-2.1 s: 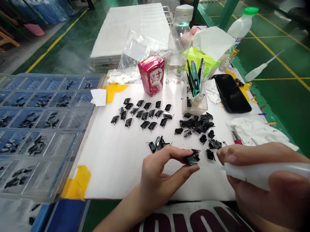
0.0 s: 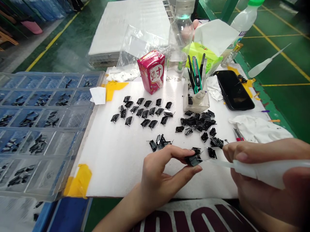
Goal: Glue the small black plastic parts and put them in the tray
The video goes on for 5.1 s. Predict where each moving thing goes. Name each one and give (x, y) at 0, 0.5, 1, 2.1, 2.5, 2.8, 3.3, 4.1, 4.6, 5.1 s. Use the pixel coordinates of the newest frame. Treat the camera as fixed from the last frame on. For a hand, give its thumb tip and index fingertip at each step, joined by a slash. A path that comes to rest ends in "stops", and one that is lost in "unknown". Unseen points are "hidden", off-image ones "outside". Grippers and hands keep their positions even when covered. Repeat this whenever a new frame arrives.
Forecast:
white glue squeeze bottle: (274, 173) (277, 173) outside (242, 105) (223, 102) stops
small black plastic part: (194, 160) (192, 160) (185, 155) (173, 156) (176, 158) (176, 155) (172, 150) (169, 149) (171, 149) (171, 150)
thin metal pick tool: hidden hidden (231, 149) (231, 149) (232, 149) (230, 143) (217, 81) (287, 70) (223, 147) (220, 146)
left hand: (202, 170)/(196, 157) (201, 168)/(194, 156) (184, 159)/(187, 152) (177, 160)/(177, 155) (180, 162)/(178, 156) (178, 159)/(176, 153) (176, 156)/(172, 148) (174, 154)/(169, 147) (176, 153)/(172, 146) (176, 153)/(172, 145)
right hand: (227, 159)/(237, 162) (221, 161)/(240, 163) (282, 117)/(291, 91) (203, 95)/(200, 97) (232, 141)/(235, 146) (233, 144)/(236, 150) (215, 86)/(218, 85) outside (228, 143)/(227, 147) (224, 142)/(222, 146)

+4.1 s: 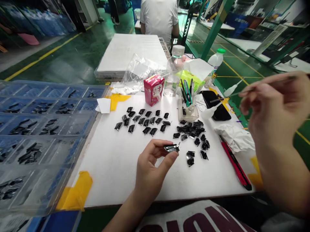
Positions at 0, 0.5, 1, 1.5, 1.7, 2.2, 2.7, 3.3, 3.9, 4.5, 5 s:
small black plastic part: (171, 148) (173, 149) (173, 149) (173, 149) (173, 149) (173, 149) (172, 149) (174, 148) (175, 148) (185, 157) (189, 165)
small black plastic part: (190, 154) (190, 154) (190, 154) (190, 154) (190, 154) (190, 154) (190, 154) (190, 154) (193, 158) (198, 163) (200, 165)
thin metal pick tool: (237, 94) (213, 148) (210, 147) (213, 146) (214, 146) (213, 146) (211, 100) (194, 106) stops
left hand: (176, 152)/(172, 147) (178, 151)/(174, 146) (177, 151)/(174, 146) (177, 151)/(174, 145) (177, 151)/(174, 145) (178, 151)/(175, 146) (177, 153)/(174, 148) (178, 153)/(177, 143) (178, 153)/(177, 142) (186, 162)/(187, 151) (191, 173)/(195, 163)
right hand: (252, 92)/(254, 95) (216, 144)/(215, 148) (212, 143)/(211, 147) (215, 143)/(214, 147) (217, 142)/(216, 147) (217, 142)/(216, 147) (217, 101)/(215, 102) (199, 158)/(187, 151) (192, 152)/(189, 155) (210, 168)/(202, 173) (211, 168)/(205, 172)

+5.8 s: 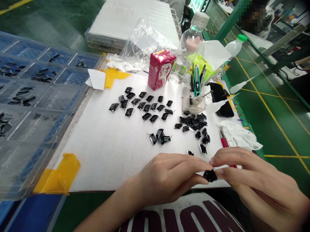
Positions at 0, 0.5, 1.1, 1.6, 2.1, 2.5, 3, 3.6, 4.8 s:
small black plastic part: (207, 175) (206, 172) (209, 175) (209, 174) (208, 172) (211, 173) (214, 176) (194, 155) (191, 168)
small black plastic part: (212, 175) (214, 175) (213, 175) (212, 174) (211, 171) (213, 172) (216, 175) (195, 155) (192, 170)
left hand: (209, 185)/(212, 173) (207, 181)/(212, 169) (206, 182)/(215, 173) (201, 177)/(212, 170) (199, 176)/(210, 171) (200, 177)/(211, 173) (209, 185)/(214, 180) (195, 160)/(200, 160) (197, 163)/(190, 167)
right hand: (228, 175)/(217, 179) (231, 182)/(223, 187) (232, 182)/(218, 181) (238, 187)/(215, 181) (232, 182)/(212, 177) (235, 190)/(215, 180) (234, 188)/(217, 182) (196, 160)/(195, 162) (196, 175)/(186, 174)

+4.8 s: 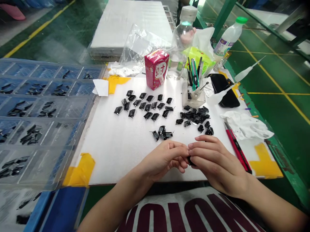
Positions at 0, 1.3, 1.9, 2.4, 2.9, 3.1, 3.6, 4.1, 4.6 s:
small black plastic part: (190, 160) (190, 117) (198, 112) (188, 118) (184, 119) (183, 118) (192, 125) (189, 124) (194, 126)
small black plastic part: (191, 161) (193, 118) (200, 114) (189, 120) (185, 120) (184, 119) (193, 126) (191, 124) (196, 126)
red utility knife: (238, 149) (238, 149) (238, 149) (238, 149) (229, 136) (228, 122) (240, 131) (232, 118) (232, 118)
long thin rod with orange tip: hidden (230, 123) (229, 128) (256, 88) hidden hidden hidden hidden hidden
left hand: (195, 155)/(189, 159) (195, 119)/(192, 120) (205, 113)/(197, 114) (193, 118)/(185, 118) (189, 116)/(183, 117) (188, 116)/(182, 116) (197, 122)/(191, 121) (193, 128)/(191, 125) (188, 131)/(189, 128)
right hand: (197, 166)/(185, 165) (231, 130)/(227, 130) (226, 127)/(228, 130) (250, 97)/(247, 102) (222, 131)/(224, 132) (218, 120)/(222, 119) (224, 99)/(221, 102) (192, 124)/(192, 125) (195, 130)/(192, 127)

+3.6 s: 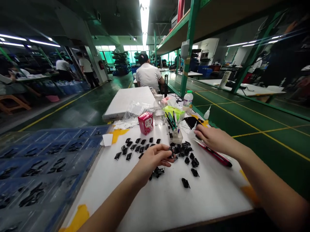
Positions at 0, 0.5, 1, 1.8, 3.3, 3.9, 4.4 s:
red utility knife: (216, 155) (199, 145) (199, 145) (199, 145) (199, 145) (210, 150) (209, 145)
left hand: (174, 151)/(171, 152) (175, 157)/(174, 156) (172, 161)/(170, 157) (172, 157)/(174, 151) (174, 160)/(175, 157) (172, 154)/(171, 152) (172, 153)/(173, 154)
right hand: (194, 133)/(196, 135) (174, 155)/(175, 156) (177, 159)/(174, 157) (179, 154)/(177, 155) (181, 148)/(179, 148) (203, 148)/(209, 150) (206, 144)/(207, 144)

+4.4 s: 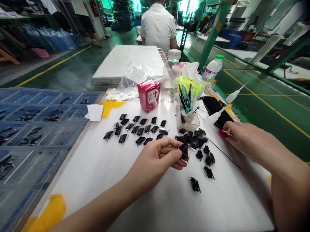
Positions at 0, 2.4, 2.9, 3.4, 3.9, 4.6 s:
white glue squeeze bottle: (213, 119) (213, 119) (213, 119) (287, 118) outside outside
small black plastic part: (184, 151) (147, 166) (115, 151) stops
small black plastic part: (186, 152) (148, 167) (116, 152) stops
red utility knife: (230, 139) (236, 149) stops
crumpled white tissue: (250, 141) (250, 141) (250, 141) (250, 141) (278, 141) (301, 153)
left hand: (186, 150)/(185, 149) (148, 173)/(144, 168) (150, 173)/(153, 171) (181, 165)/(180, 165) (272, 140)/(272, 142) (285, 143)/(281, 150)
right hand: (226, 136)/(227, 137) (257, 115)/(248, 108) (247, 106)/(252, 108) (269, 122)/(265, 115) (303, 166)/(293, 164) outside/(300, 157)

